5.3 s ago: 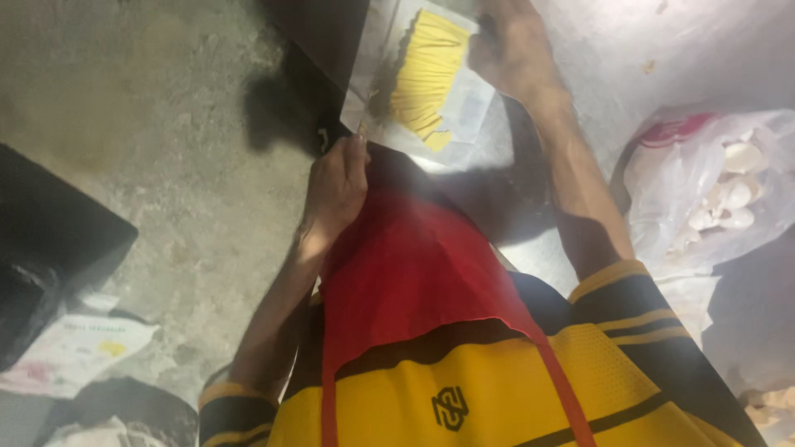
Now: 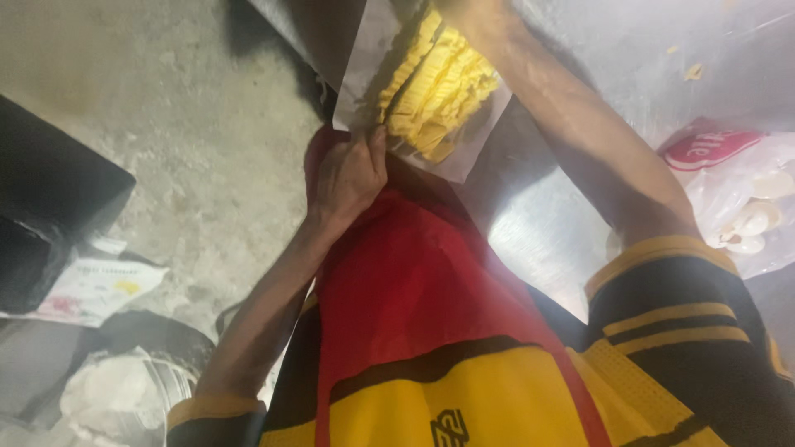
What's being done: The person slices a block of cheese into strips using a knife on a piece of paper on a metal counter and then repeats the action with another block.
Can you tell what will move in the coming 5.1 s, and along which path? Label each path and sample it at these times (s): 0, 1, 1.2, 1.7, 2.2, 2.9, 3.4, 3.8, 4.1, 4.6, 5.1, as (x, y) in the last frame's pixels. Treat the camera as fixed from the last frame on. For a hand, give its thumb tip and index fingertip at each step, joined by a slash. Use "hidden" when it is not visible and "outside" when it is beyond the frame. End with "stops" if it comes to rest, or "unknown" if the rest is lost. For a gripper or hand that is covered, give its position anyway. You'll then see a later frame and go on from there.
long knife with green handle: (407, 77) (440, 111) (447, 105) (426, 61) (457, 49) outside outside outside (433, 0) (497, 74) (507, 67)
yellow cheese block: (437, 84) (437, 84) (437, 84) (495, 110) (522, 134) (494, 110) (629, 161) stops
white wrapping paper: (422, 87) (422, 87) (422, 87) (480, 108) (506, 135) (480, 115) (625, 168) stops
yellow cheese block: hidden hidden hidden hidden hidden hidden hidden (522, 74) (525, 131) (514, 144) (500, 137)
white wrapping paper: hidden hidden hidden hidden hidden hidden hidden (495, 25) (502, 92) (486, 101) (471, 88)
left hand: (383, 130)/(376, 143) (415, 140)/(391, 136) (398, 162)/(370, 154) (404, 107)/(384, 105) (413, 106)/(399, 103) (383, 52)/(364, 55) unknown

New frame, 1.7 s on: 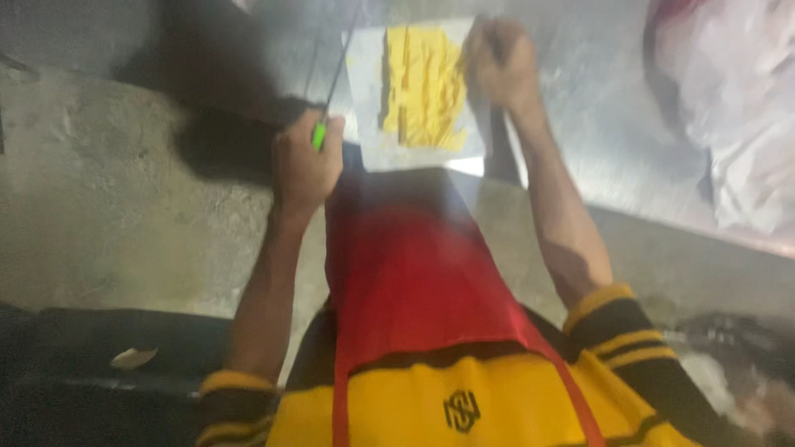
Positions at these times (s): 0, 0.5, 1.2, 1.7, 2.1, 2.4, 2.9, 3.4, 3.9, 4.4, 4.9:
long knife with green handle: (337, 77) (358, 58) (294, 48) (321, 23) (345, 1) (321, 36) (401, 58) (408, 49) (322, 43) (338, 59) (335, 26)
yellow cheese block: (425, 87) (454, 92) (407, 82) (535, 41) stops
white wrapping paper: (416, 94) (444, 101) (399, 91) (532, 49) stops
yellow cheese block: hidden hidden hidden hidden (366, 29) (409, 71) (412, 87) (396, 88) (358, 91) (344, 125) (369, 90)
white wrapping paper: hidden hidden hidden hidden (375, 25) (416, 68) (410, 84) (393, 81) (362, 80) (354, 108) (380, 101)
left hand: (338, 117)/(327, 126) (350, 116)/(342, 121) (304, 89)/(299, 101) unknown
right hand: (477, 41)/(479, 33) (494, 53)/(501, 40) (469, 44)/(480, 28) outside (393, 70)/(400, 29) (414, 105)/(428, 59) (437, 113)/(448, 114) (425, 116)/(431, 124) (396, 105)/(407, 118) (384, 110)/(383, 66) (441, 73)/(434, 29)

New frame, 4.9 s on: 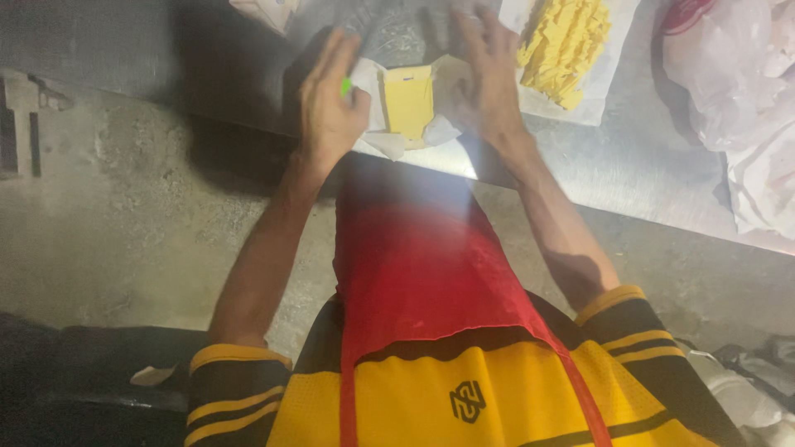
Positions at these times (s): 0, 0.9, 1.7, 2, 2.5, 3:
long knife with green handle: (366, 37) (441, 14) (454, 22) (485, 53) outside outside
yellow cheese block: (407, 101) (407, 101) (391, 74) (401, 64) (378, 70) (399, 95)
white wrapping paper: (407, 107) (416, 58) (414, 54) (426, 46) (402, 52) (431, 71)
left hand: (350, 84)/(351, 57) (406, 110)/(388, 73) (407, 104)/(399, 90) (418, 117)/(421, 103) (384, 72)/(379, 56) (384, 22)/outside
right hand: (467, 80)/(462, 36) (439, 115)/(458, 58) (467, 104)/(455, 92) (480, 113)/(461, 95) (460, 105)/(466, 82) (403, 152)/(397, 139)

